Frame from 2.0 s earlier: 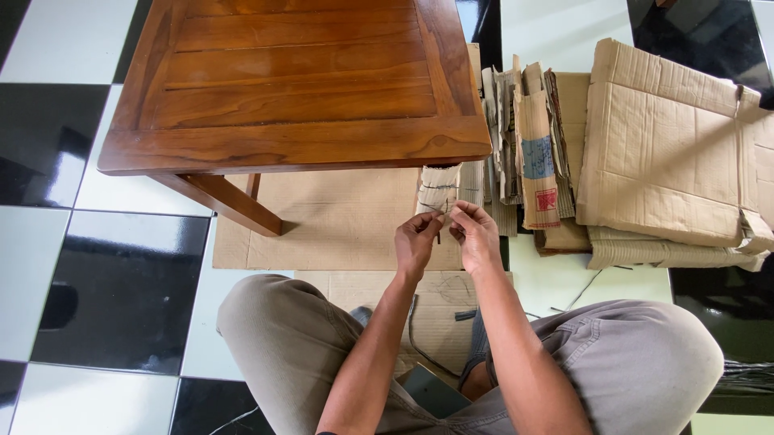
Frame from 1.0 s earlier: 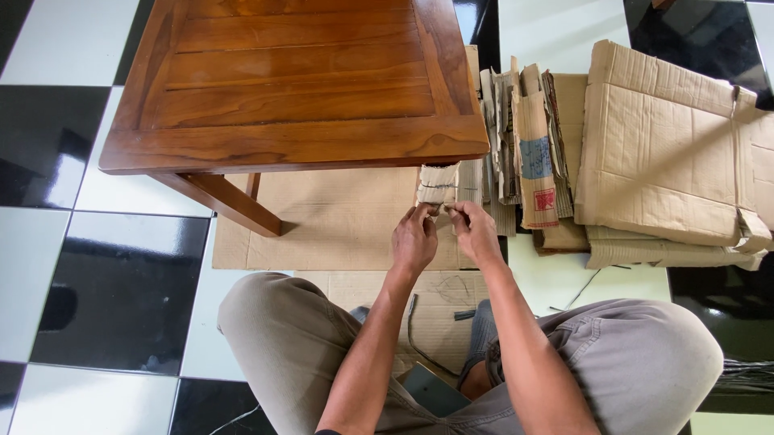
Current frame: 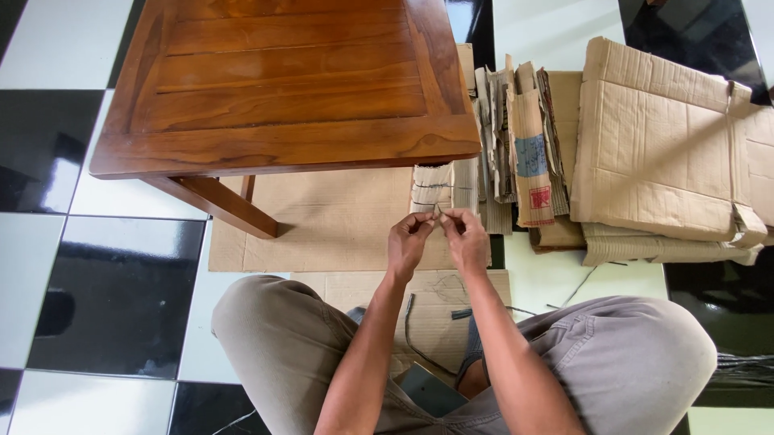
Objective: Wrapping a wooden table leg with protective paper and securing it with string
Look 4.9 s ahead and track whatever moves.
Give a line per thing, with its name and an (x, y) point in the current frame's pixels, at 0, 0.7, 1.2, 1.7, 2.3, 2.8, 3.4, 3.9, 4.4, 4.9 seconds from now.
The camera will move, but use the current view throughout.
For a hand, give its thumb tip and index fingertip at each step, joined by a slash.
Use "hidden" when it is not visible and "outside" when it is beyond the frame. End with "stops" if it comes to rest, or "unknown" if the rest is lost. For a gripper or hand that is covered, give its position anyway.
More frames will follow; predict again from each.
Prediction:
right hand: (442, 218)/(444, 217) (436, 234)/(430, 230) (436, 217)/(443, 217) stops

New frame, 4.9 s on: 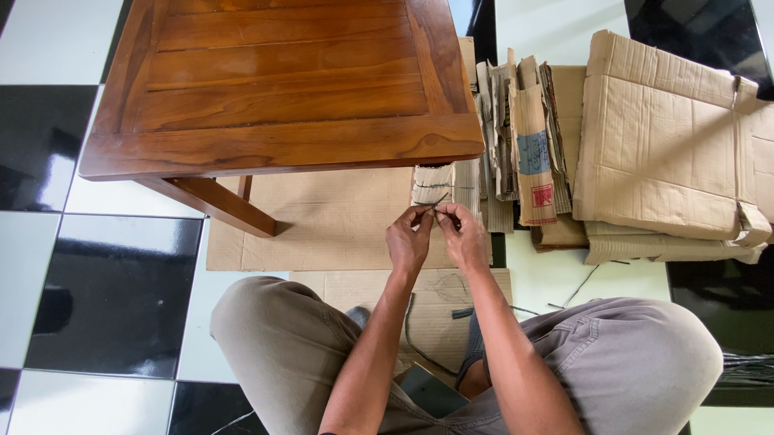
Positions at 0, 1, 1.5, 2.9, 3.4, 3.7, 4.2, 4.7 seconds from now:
short black string: (433, 207) (434, 209) (430, 212) (406, 200) stops
thin black string: (582, 282) (582, 282) (582, 282) (582, 282) (582, 282) (581, 284) (585, 263) (506, 284)
left hand: (429, 215)/(431, 210) (437, 219)/(437, 214) (435, 211)/(435, 212) (438, 265)/(437, 262) (457, 284)/(456, 280) (463, 287)/(463, 283) (476, 281)/(474, 280) (463, 267)/(463, 270)
right hand: (439, 217)/(437, 212) (443, 220)/(444, 216) (434, 225)/(433, 226) (459, 264)/(456, 266) (503, 297)/(515, 297) (515, 318)/(523, 319) (505, 287)/(503, 279) (457, 294)/(457, 296)

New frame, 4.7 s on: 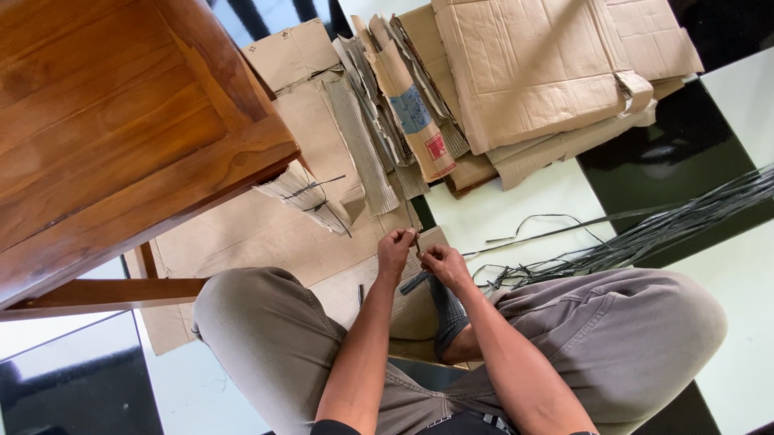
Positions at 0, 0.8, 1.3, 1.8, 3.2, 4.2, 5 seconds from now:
thin black string: (418, 247) (361, 249) (310, 271) (273, 241) (288, 202) (318, 243) (319, 248)
left hand: (414, 231)/(416, 233) (389, 249)/(391, 249) (352, 251)/(356, 250) (318, 228)/(322, 230) (312, 202)/(314, 195) (349, 220)/(349, 221) (355, 215)/(352, 219)
right hand: (419, 258)/(421, 259) (391, 208)/(392, 214) (359, 232)/(357, 242) (384, 204)/(381, 212) (345, 173)/(348, 178) (360, 218)/(361, 227) (357, 237)/(357, 243)

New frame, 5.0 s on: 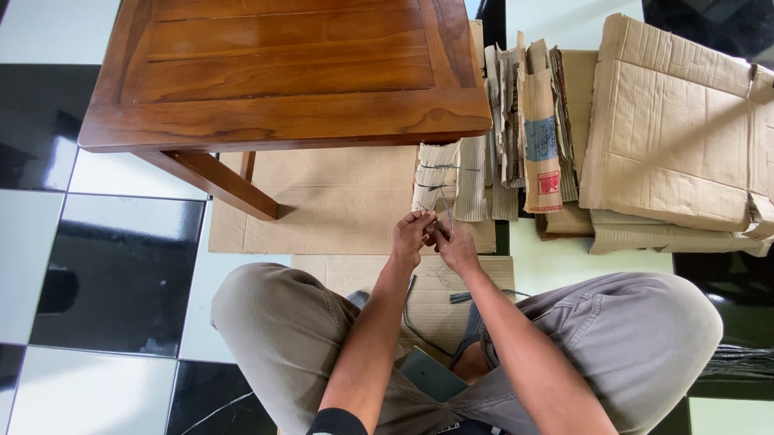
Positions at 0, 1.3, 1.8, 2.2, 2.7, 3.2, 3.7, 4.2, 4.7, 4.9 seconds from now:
right hand: (431, 232)/(428, 238) (447, 227)/(440, 222) (439, 222)/(436, 216) (441, 223)/(429, 217) (433, 218)/(434, 219) (435, 219)/(437, 217) (436, 225)/(432, 220) (448, 218)/(446, 214) (451, 205)/(453, 207) (454, 207)/(455, 209)

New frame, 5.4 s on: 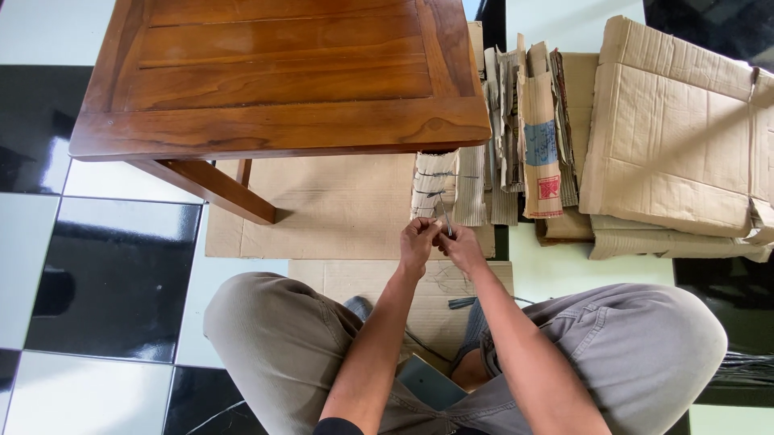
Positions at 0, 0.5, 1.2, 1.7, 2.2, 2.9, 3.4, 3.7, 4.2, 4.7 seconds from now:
right hand: (436, 234)/(434, 237) (452, 216)/(447, 220) (443, 216)/(441, 214) (444, 219)/(437, 213) (440, 216)/(439, 213) (441, 215)/(446, 213) (438, 219)/(436, 216) stops

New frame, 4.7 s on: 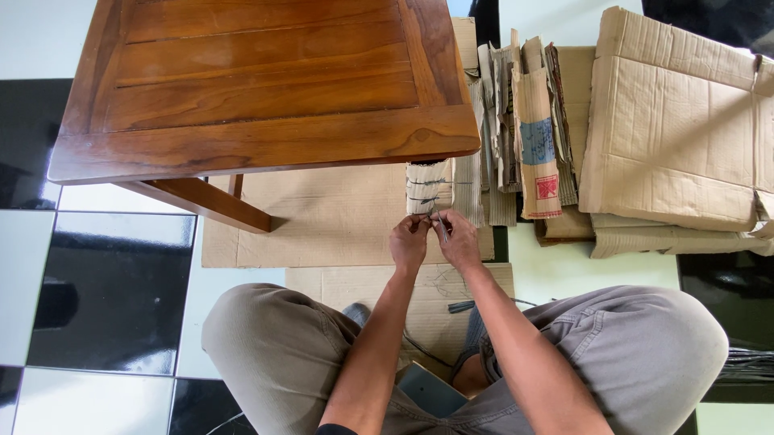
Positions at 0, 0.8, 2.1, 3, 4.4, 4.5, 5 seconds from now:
left hand: (426, 222)/(428, 219) (424, 219)/(424, 218) (431, 217)/(427, 218) (433, 213)/(431, 219) (459, 279)/(460, 274) (459, 282)/(460, 277) (461, 288)/(459, 284)
right hand: (435, 221)/(432, 219) (443, 218)/(446, 213) (435, 227)/(436, 227) (432, 234)/(433, 233) (519, 296)/(534, 293) (534, 303)/(555, 300) (547, 310)/(556, 301)

